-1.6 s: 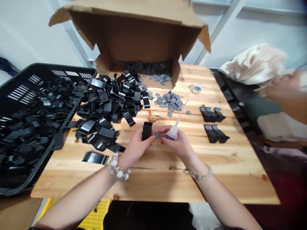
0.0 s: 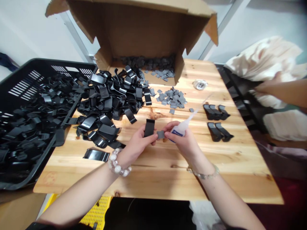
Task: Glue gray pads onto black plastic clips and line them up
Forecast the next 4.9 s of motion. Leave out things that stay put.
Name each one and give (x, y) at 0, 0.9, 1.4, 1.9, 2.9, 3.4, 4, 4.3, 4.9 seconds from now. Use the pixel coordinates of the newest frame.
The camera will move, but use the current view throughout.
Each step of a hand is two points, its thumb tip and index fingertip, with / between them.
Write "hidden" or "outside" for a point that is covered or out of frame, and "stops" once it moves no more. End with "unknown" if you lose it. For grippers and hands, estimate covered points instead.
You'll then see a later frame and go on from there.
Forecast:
white glue bottle: (181, 128) (178, 130) (178, 131) (176, 134) (175, 132) (172, 133) (179, 117) (189, 109) (204, 114)
black plastic clip: (150, 128) (151, 130) (150, 130) (149, 130) (157, 134) (155, 133) (148, 128) (150, 130) (152, 134)
left hand: (160, 134)/(156, 130) (159, 135)/(156, 131) (158, 135)/(156, 130) (158, 134)/(156, 130) (159, 146)/(161, 133) (160, 136)/(162, 130) (152, 127)/(154, 132) (155, 129)/(154, 134) (159, 132)/(158, 139)
right hand: (164, 134)/(166, 128) (163, 136)/(163, 130) (162, 136)/(165, 133) (160, 139)/(160, 131) (161, 134)/(165, 132) (159, 135)/(162, 133) (174, 123)/(172, 117) (193, 112)/(183, 114) (201, 117)/(194, 122)

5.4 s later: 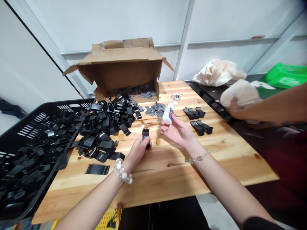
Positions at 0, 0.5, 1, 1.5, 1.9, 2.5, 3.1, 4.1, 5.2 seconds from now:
white glue bottle: (168, 114) (163, 118) (163, 123) (169, 115) (170, 113) (174, 116) (185, 119) (182, 123) (183, 124)
black plastic clip: (146, 138) (147, 140) (143, 138) (145, 140) (145, 140) (145, 141) (148, 143) stops
small gray pad: hidden hidden hidden hidden hidden (144, 139) (148, 141) (149, 143) (149, 143)
left hand: (151, 136)/(151, 143) (152, 138)/(152, 145) (147, 136)/(149, 142) (148, 138)/(150, 144) (148, 138)/(150, 145) (148, 139)/(151, 146) (151, 142)/(152, 147) stops
right hand: (171, 114)/(165, 119) (164, 116)/(159, 120) (161, 127)/(161, 125) (167, 122)/(165, 113) (174, 116)/(167, 113) (177, 111)/(175, 117) (182, 118)/(185, 118) (180, 121)/(179, 119) (180, 122)/(178, 119)

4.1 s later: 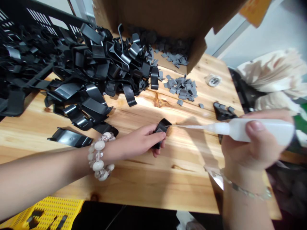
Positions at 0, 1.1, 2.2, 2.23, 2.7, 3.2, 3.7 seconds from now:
right hand: (249, 124)/(251, 121) (242, 125)/(245, 119) (244, 126)/(246, 120) (244, 125)/(245, 120) (246, 126)/(244, 122) (248, 125)/(246, 122) (244, 124)/(247, 122)

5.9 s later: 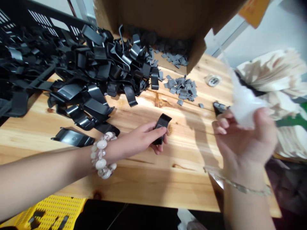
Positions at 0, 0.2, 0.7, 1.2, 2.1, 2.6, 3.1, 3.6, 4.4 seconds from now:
white glue bottle: (246, 105) (208, 116) (183, 130) (195, 128) (191, 128) (192, 126) (184, 130) (189, 125) (191, 125)
black plastic clip: (161, 128) (159, 127) (163, 129) (164, 132) (165, 133) (165, 134) (158, 141) (156, 141) (155, 144)
small gray pad: (160, 127) (160, 126) (163, 131) (170, 127) (169, 126) (170, 128) (163, 131) (162, 131) (161, 136)
left hand: (167, 128)/(168, 135) (163, 128)/(168, 132) (169, 135)/(169, 139) (167, 136)/(167, 145) (168, 138)/(170, 145) (170, 141)/(173, 146) (169, 133)/(169, 132) (166, 131)/(167, 132) (166, 136)/(164, 136)
right hand: (258, 109)/(244, 105) (206, 119)/(208, 113) (168, 132)/(171, 130) (176, 127)/(179, 128) (173, 127)/(179, 127) (173, 128)/(179, 128) (166, 133)/(172, 132) (172, 130)/(174, 131) (172, 129)/(176, 131)

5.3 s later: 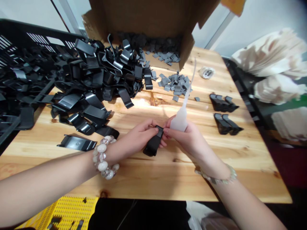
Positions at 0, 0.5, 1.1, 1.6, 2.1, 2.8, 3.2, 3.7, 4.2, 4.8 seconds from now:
white glue bottle: (179, 121) (180, 121) (189, 116) (282, 93) (278, 105) (212, 83) (131, 94) (175, 90) (189, 92) (194, 101)
black plastic clip: (153, 141) (154, 141) (162, 132) (216, 108) (241, 124) stops
small gray pad: (159, 132) (158, 131) (163, 125) (214, 99) (233, 117) stops
black plastic clip: (126, 98) (126, 98) (126, 98) (126, 98) (126, 98) (126, 98) (124, 98) (146, 102) (161, 150) (153, 129)
small gray pad: (176, 98) (176, 98) (176, 98) (176, 98) (176, 98) (176, 98) (176, 98) hidden hidden (172, 111)
left hand: (161, 128)/(162, 130) (163, 133)/(164, 131) (164, 137)/(167, 126) (165, 126)/(166, 128) (164, 124)/(165, 135) (165, 131)/(167, 144) (172, 160)/(160, 172) (167, 135)/(168, 148) (173, 145)/(177, 151) (162, 125)/(164, 127)
right hand: (163, 129)/(168, 129) (163, 129)/(168, 127) (172, 121)/(176, 121) (240, 98)/(247, 98) (257, 111)/(260, 111) (189, 94)/(195, 93) (126, 106)/(132, 101) (154, 105)/(163, 100) (173, 106)/(176, 104) (174, 110)/(181, 108)

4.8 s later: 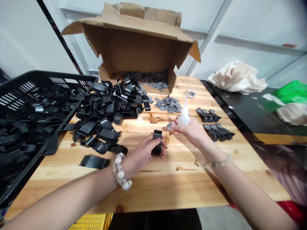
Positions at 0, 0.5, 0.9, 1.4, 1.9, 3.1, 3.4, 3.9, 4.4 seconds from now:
white glue bottle: (184, 118) (183, 133) (185, 134) (181, 132) (181, 130) (178, 136) (178, 136) (193, 119) (206, 115)
black plastic clip: (157, 142) (155, 140) (154, 138) (152, 138) (153, 139) (160, 143) (160, 143) (158, 139) (157, 140)
small gray pad: (169, 127) (167, 143) (168, 144) (166, 143) (166, 142) (160, 146) (159, 144) (157, 139) (156, 139)
left hand: (163, 138)/(165, 140) (165, 141)/(163, 141) (165, 141)/(163, 141) (163, 142)/(161, 139) (163, 142)/(160, 138) (168, 147)/(166, 142) (165, 143)/(165, 144) (163, 139)/(166, 140) (162, 138)/(164, 142)
right hand: (170, 126)/(176, 124) (169, 141)/(173, 136) (169, 141)/(174, 136) (168, 144)/(171, 136) (168, 138)/(172, 134) (164, 144)/(169, 140) (164, 142)/(168, 139) (192, 117)/(193, 121) (202, 115)/(207, 115)

